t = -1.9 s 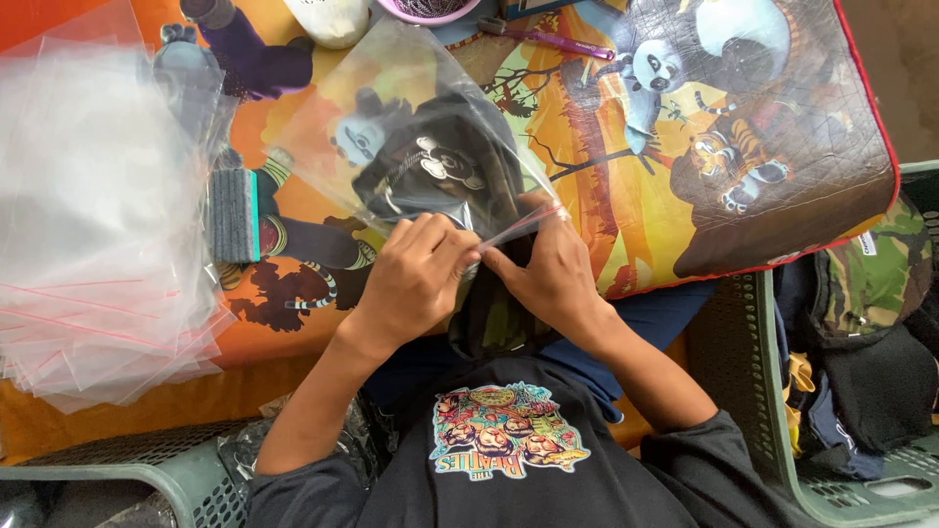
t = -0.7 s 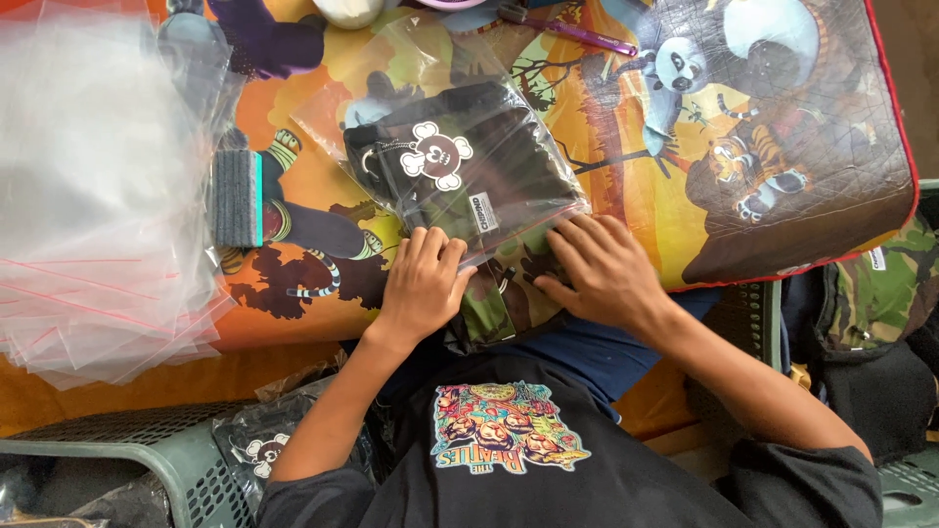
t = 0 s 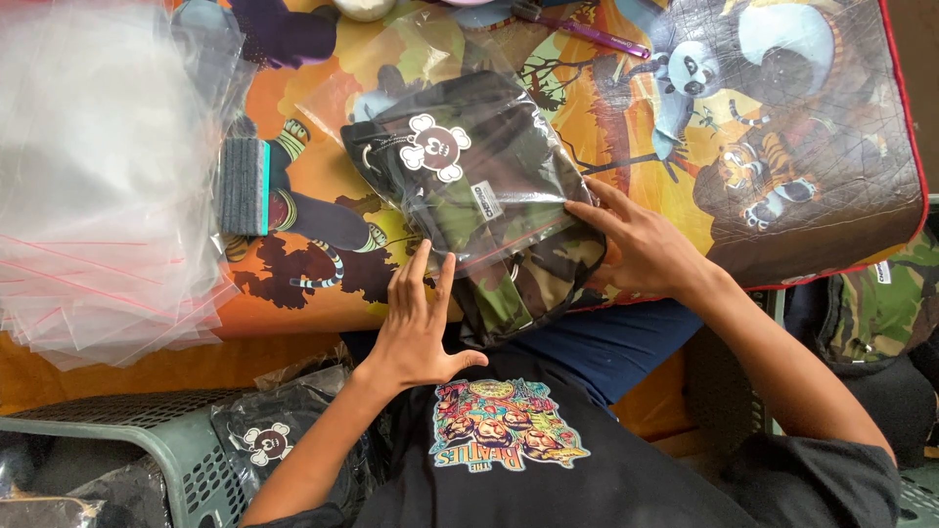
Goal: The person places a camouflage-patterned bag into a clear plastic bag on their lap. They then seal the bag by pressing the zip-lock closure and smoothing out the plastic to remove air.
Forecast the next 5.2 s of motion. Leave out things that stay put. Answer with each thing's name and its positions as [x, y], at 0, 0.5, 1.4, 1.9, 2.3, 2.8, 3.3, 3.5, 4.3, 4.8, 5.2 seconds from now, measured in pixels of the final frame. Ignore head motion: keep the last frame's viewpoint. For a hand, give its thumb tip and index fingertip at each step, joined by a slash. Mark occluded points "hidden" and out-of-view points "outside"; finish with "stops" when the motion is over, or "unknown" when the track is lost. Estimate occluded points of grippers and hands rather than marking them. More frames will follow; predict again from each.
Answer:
camouflage pouch with skull tag: [480, 199] [486, 180] [519, 157] [502, 152] [506, 153] [518, 141] [508, 144] [494, 141] [500, 145] [493, 152] [491, 152]
clear zip-lock bag: [449, 141] [469, 134] [517, 141] [500, 144] [505, 146] [518, 141] [505, 143] [493, 141] [499, 147] [494, 155] [493, 155]
left hand: [494, 363]/[453, 255] [462, 304]/[451, 245] [479, 284]/[460, 254] [465, 299]/[445, 258] [449, 284]/[437, 261] [445, 260]/[428, 251] [439, 270]/[433, 247] [441, 273]/[434, 248] [466, 282]/[441, 250] [462, 289]/[448, 265] [461, 294]/[460, 267]
right hand: [593, 273]/[565, 205] [584, 254]/[585, 219] [588, 265]/[595, 236] [588, 243]/[594, 243] [578, 258]/[582, 246] [609, 245]/[612, 230] [595, 250]/[583, 234] [580, 238]/[555, 224] [591, 241]/[595, 216] [547, 305]/[548, 301] [538, 278]/[527, 269]

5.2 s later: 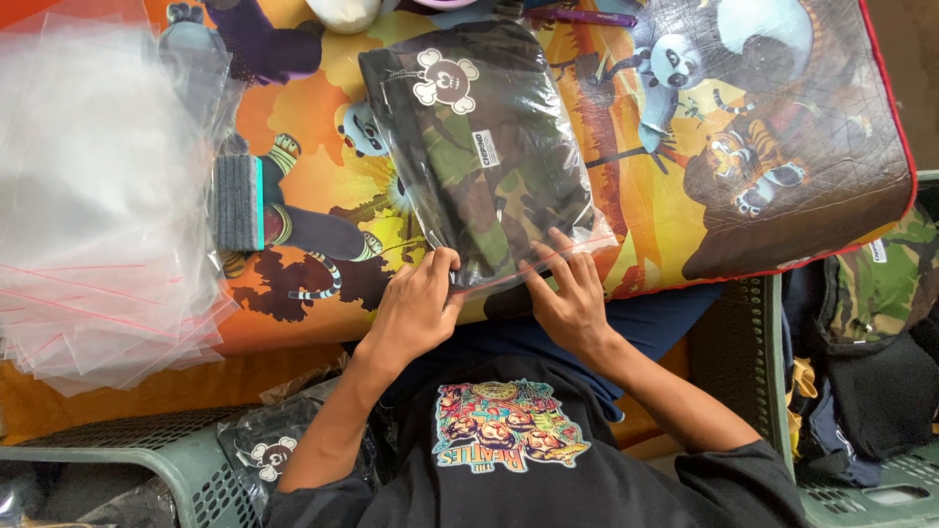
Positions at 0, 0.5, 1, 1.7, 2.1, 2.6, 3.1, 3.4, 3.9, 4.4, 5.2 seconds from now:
camouflage pouch with skull tag: [480, 153] [471, 162] [443, 152] [442, 155] [444, 144] [447, 144] [444, 144] [444, 141] [441, 143] [432, 141] [413, 137]
clear zip-lock bag: [481, 155] [471, 164] [445, 154] [442, 156] [443, 147] [445, 147] [442, 146] [442, 144] [439, 143] [432, 141] [413, 137]
left hand: [458, 295]/[456, 269] [445, 305]/[452, 271] [427, 306]/[429, 266] [448, 296]/[418, 264] [425, 281]/[406, 263] [422, 282]/[404, 263] [430, 280]/[411, 265] [422, 281]/[405, 264] [445, 282]/[415, 256] [424, 277]/[413, 279] [410, 274]/[396, 282]
right hand: [533, 275]/[522, 266] [524, 277]/[508, 264] [482, 279]/[479, 229] [566, 247]/[538, 195] [551, 245]/[538, 195] [558, 245]/[553, 201] [533, 227]/[551, 219] [547, 213]/[555, 216] [554, 230]/[557, 215] [440, 286]/[422, 262] [447, 266]/[415, 266]

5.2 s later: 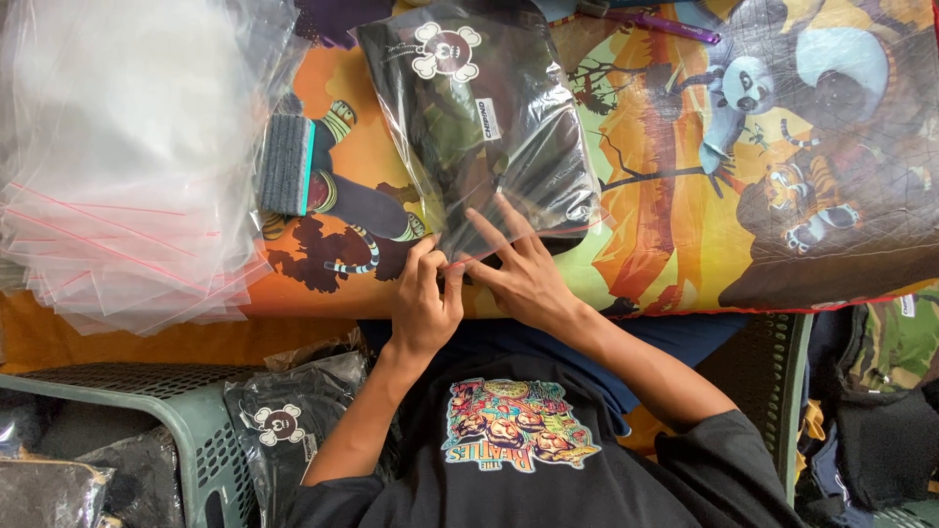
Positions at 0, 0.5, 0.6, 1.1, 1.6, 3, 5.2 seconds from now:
camouflage pouch with skull tag: [483, 125] [476, 132] [476, 134] [474, 138] [502, 141] [522, 135] [539, 126]
clear zip-lock bag: [483, 125] [476, 132] [476, 134] [473, 138] [502, 141] [520, 139] [541, 130]
left hand: [459, 264]/[443, 269] [473, 274]/[450, 275] [485, 282]/[452, 276] [462, 283]/[419, 234] [479, 284]/[445, 262] [567, 233]/[572, 244] [410, 36]/[392, 10]
right hand: [492, 260]/[463, 255] [487, 290]/[458, 230] [487, 287]/[448, 226] [534, 271]/[574, 186] [583, 255]/[582, 210] [617, 262]/[614, 267] outside

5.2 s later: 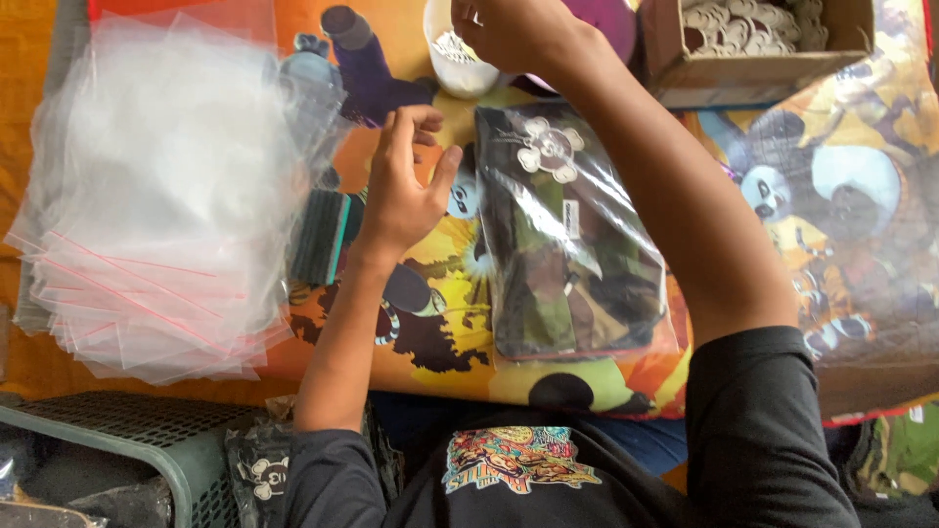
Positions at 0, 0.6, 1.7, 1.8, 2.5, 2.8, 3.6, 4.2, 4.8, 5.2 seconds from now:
camouflage pouch with skull tag: [568, 230] [568, 230] [571, 227] [575, 229] [571, 225] [561, 216] [566, 208] stops
clear zip-lock bag: [569, 233] [569, 233] [572, 228] [576, 230] [572, 227] [561, 220] [565, 211] stops
white NAWRI label: hidden hidden [590, 407] [579, 358] [579, 266] [570, 258] [571, 247] stops
left hand: [455, 149]/[441, 125] [453, 146]/[450, 128] [564, 347]/[558, 344] [578, 347]/[569, 349] [586, 384]/[574, 348] [574, 353]/[584, 332] [564, 319]/[564, 324] [590, 341]/[620, 327] [603, 328]/[618, 305] [603, 329]/[615, 311]
right hand: [464, 20]/[464, 26] [457, 29]/[464, 35] [610, 399]/[603, 382] [572, 408]/[593, 356] [565, 415]/[573, 384] [668, 355]/[671, 349] [676, 344]/[670, 347] [673, 349]/[661, 348] stops

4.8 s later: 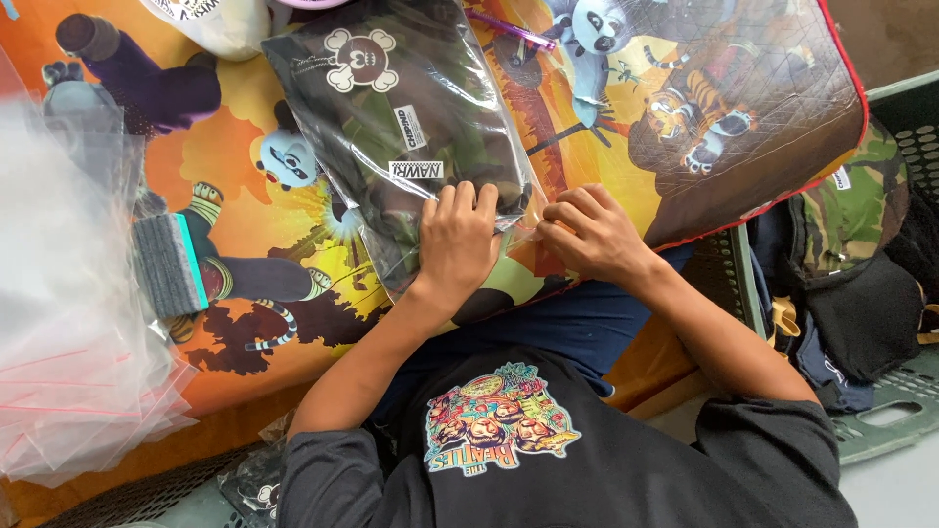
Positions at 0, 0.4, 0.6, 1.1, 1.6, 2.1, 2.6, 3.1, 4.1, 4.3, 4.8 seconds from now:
left hand: [492, 234]/[486, 205] [490, 235]/[483, 212] [486, 234]/[484, 217] [478, 224]/[480, 218] [478, 225]/[481, 222] [462, 261]/[460, 227] [438, 241]/[446, 223] [439, 250]/[448, 226] stops
right hand: [542, 224]/[541, 227] [539, 225]/[540, 229] [538, 225]/[539, 225] [537, 233]/[539, 238] [527, 228]/[532, 233] [527, 225]/[533, 229] [532, 227]/[538, 228] [533, 227]/[538, 234] [525, 231]/[534, 238] stops

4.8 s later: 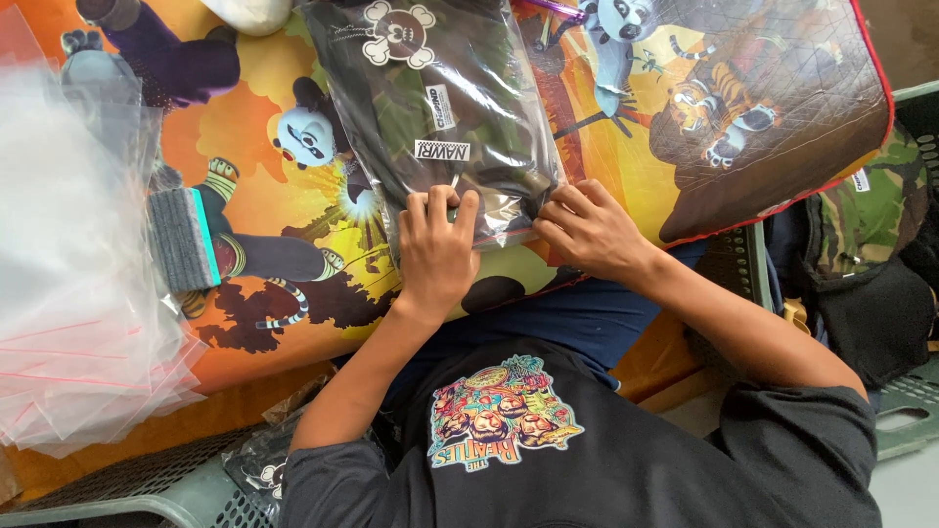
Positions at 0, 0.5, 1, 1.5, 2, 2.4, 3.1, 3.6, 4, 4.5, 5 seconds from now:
left hand: [460, 235]/[468, 210] [463, 238]/[468, 210] [458, 232]/[468, 209] [459, 233]/[469, 208] [460, 229]/[471, 207] [462, 230]/[472, 206] [464, 229]/[473, 206] [462, 230]/[474, 206] [486, 250]/[480, 211] [472, 233]/[480, 216] [471, 234]/[480, 217]
right hand: [540, 220]/[546, 229] [529, 221]/[535, 221] [538, 229]/[535, 230] [523, 231]/[533, 231] [523, 223]/[530, 229] [530, 237]/[533, 239] [523, 228]/[528, 234] [520, 224]/[525, 231] [519, 225]/[522, 232] [520, 231]/[528, 237] [516, 230]/[520, 236]

